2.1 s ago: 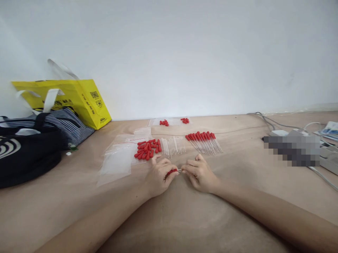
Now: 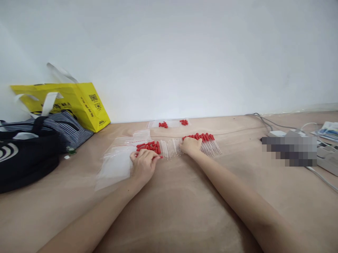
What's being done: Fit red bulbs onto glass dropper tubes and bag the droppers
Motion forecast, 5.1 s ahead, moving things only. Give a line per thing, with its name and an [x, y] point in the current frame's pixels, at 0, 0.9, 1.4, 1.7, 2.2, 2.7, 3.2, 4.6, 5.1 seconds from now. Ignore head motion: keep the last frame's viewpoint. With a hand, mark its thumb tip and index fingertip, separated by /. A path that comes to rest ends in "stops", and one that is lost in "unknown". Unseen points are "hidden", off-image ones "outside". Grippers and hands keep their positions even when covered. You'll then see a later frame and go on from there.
red rubber bulb: hidden [172, 165] [171, 165] [171, 169] [173, 175] [169, 168] [185, 140] hidden hidden
clear glass dropper tube: hidden [186, 165] [182, 166] [182, 168] [183, 173] [182, 166] [190, 147] hidden hidden
red rubber bulb: hidden hidden hidden hidden hidden hidden [155, 158] [168, 168] [169, 164]
left hand: [158, 157]/[158, 160] [171, 167]/[175, 165] [173, 166]/[174, 166] [174, 169]/[175, 171] [178, 175]/[178, 177] [174, 168]/[174, 168] [160, 160]/[154, 157] [172, 169]/[171, 169] [169, 166]/[173, 163]
right hand: [183, 144]/[185, 146] [191, 167]/[185, 167] [188, 170]/[181, 170] [193, 171]/[185, 172] [189, 174]/[184, 176] [189, 166]/[186, 166] [194, 145]/[193, 146] [182, 142]/[185, 146] [190, 166]/[185, 166]

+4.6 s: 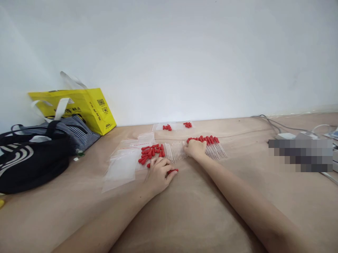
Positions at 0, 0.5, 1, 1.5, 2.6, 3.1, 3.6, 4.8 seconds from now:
red rubber bulb: [173, 171] [173, 166] [175, 170] [176, 176] [174, 169] [188, 141] [186, 142] [184, 142]
clear glass dropper tube: hidden [190, 167] [185, 170] [186, 174] [186, 169] [192, 147] hidden [189, 150]
left hand: [177, 171]/[176, 172] [174, 168]/[177, 166] [178, 170]/[180, 171] [180, 175]/[181, 178] [176, 171]/[176, 170] [158, 159]/[156, 155] [156, 160]/[154, 162] [173, 168]/[174, 168]
right hand: [187, 145]/[190, 148] [195, 169]/[190, 169] [191, 171]/[186, 174] [193, 174]/[188, 177] [193, 170]/[189, 170] [192, 148]/[192, 148] [188, 147]/[188, 149] [195, 171]/[189, 171]

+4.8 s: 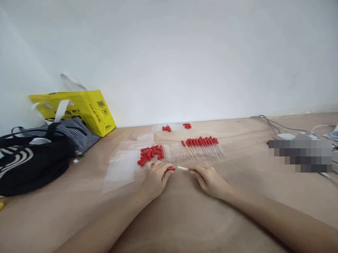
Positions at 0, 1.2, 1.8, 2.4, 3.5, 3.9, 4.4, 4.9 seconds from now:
red rubber bulb: [171, 169] [173, 178] [172, 181] [188, 143] hidden hidden hidden hidden
clear glass dropper tube: [184, 169] [183, 176] [183, 178] [192, 148] hidden hidden hidden hidden
red rubber bulb: hidden hidden hidden hidden [157, 157] [169, 172] [172, 170] [173, 171]
clear glass dropper tube: hidden hidden hidden hidden hidden [187, 144] [188, 169] [185, 171]
left hand: [172, 170]/[174, 170] [178, 177]/[177, 180] [180, 180]/[178, 184] [156, 160]/[152, 157] [159, 158]/[160, 156] [168, 174]/[173, 172] [173, 171]/[174, 172] [176, 172]/[178, 171]
right hand: [194, 172]/[188, 173] [191, 176]/[185, 179] [187, 178]/[184, 181] [192, 149]/[191, 147] [183, 149]/[185, 149] [186, 148]/[187, 149] [194, 172]/[188, 172] [191, 174]/[185, 174]

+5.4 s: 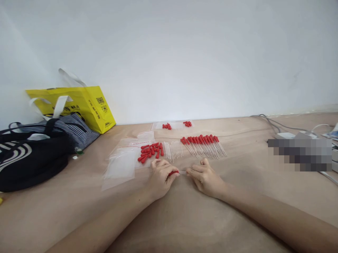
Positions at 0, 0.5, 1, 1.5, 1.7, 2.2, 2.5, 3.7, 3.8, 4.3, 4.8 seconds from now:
red rubber bulb: [173, 173] [173, 175] [172, 171] [172, 170] [179, 149] [183, 140] hidden hidden hidden hidden hidden
clear glass dropper tube: [184, 173] [183, 174] [183, 171] [184, 170] [190, 154] hidden hidden hidden hidden hidden hidden
red rubber bulb: hidden hidden hidden hidden hidden hidden [159, 158] [169, 164] [170, 163] [172, 163] [171, 167]
clear glass dropper tube: hidden hidden hidden hidden hidden hidden hidden [193, 157] [191, 157] [183, 163] [182, 167]
left hand: [178, 173]/[178, 174] [180, 176]/[179, 178] [177, 174]/[177, 174] [176, 171]/[176, 171] [168, 162]/[164, 155] [159, 157]/[154, 157] [160, 160]/[158, 160] [171, 166]/[172, 164] [171, 165]/[174, 164] [173, 165]/[175, 165] [174, 167]/[175, 168]
right hand: [192, 173]/[187, 176] [188, 175]/[186, 178] [187, 173]/[183, 174] [189, 171]/[186, 171] [193, 157]/[190, 158] [193, 145]/[194, 144] [186, 144]/[188, 145] [197, 162]/[193, 161] [197, 162]/[191, 160] [189, 167]/[184, 166] [189, 170]/[185, 172]

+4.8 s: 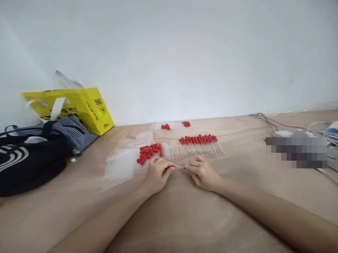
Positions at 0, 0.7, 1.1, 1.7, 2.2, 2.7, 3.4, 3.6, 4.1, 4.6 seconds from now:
red rubber bulb: [171, 168] [172, 172] [172, 174] [172, 172] [182, 140] hidden hidden hidden hidden hidden
clear glass dropper tube: [181, 167] [182, 172] [182, 172] [182, 170] [186, 147] hidden hidden hidden hidden hidden
red rubber bulb: hidden hidden hidden hidden hidden hidden [159, 156] [158, 155] [174, 171] [173, 167]
clear glass dropper tube: hidden hidden hidden hidden hidden hidden hidden hidden [196, 157] [186, 167]
left hand: [174, 167]/[175, 169] [176, 172]/[177, 175] [176, 174]/[177, 177] [174, 173]/[175, 175] [159, 160]/[156, 154] [154, 159]/[153, 156] [162, 156]/[162, 154] [160, 155]/[159, 154] [171, 173]/[177, 169] [175, 168]/[177, 169]
right hand: [188, 171]/[184, 172] [189, 172]/[185, 175] [187, 173]/[183, 176] [187, 171]/[185, 171] [187, 145]/[186, 143] [185, 145]/[185, 146] [181, 149]/[184, 150] [181, 148]/[184, 150] [200, 160]/[195, 160] [194, 169]/[191, 172]

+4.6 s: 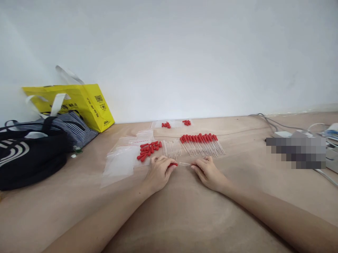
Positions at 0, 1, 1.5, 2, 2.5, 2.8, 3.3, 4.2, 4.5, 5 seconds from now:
red rubber bulb: [173, 164] [173, 170] [173, 172] [172, 170] [173, 168] [171, 168] [183, 139] hidden hidden hidden
clear glass dropper tube: [186, 164] [184, 171] [183, 172] [183, 170] [183, 168] [182, 168] [189, 146] hidden hidden hidden
left hand: [175, 166]/[177, 167] [177, 170]/[178, 173] [177, 172]/[178, 175] [177, 172]/[177, 172] [177, 169]/[178, 169] [176, 168]/[174, 169] [164, 157]/[161, 148] [154, 154]/[153, 153] [153, 154]/[151, 152] [151, 147]/[151, 146]
right hand: [194, 167]/[191, 170] [191, 171]/[190, 175] [186, 173]/[185, 177] [187, 171]/[188, 176] [186, 169]/[184, 172] [187, 169]/[184, 170] [192, 146]/[191, 142] [183, 146]/[185, 146] [182, 147]/[183, 147] [193, 156]/[196, 158]

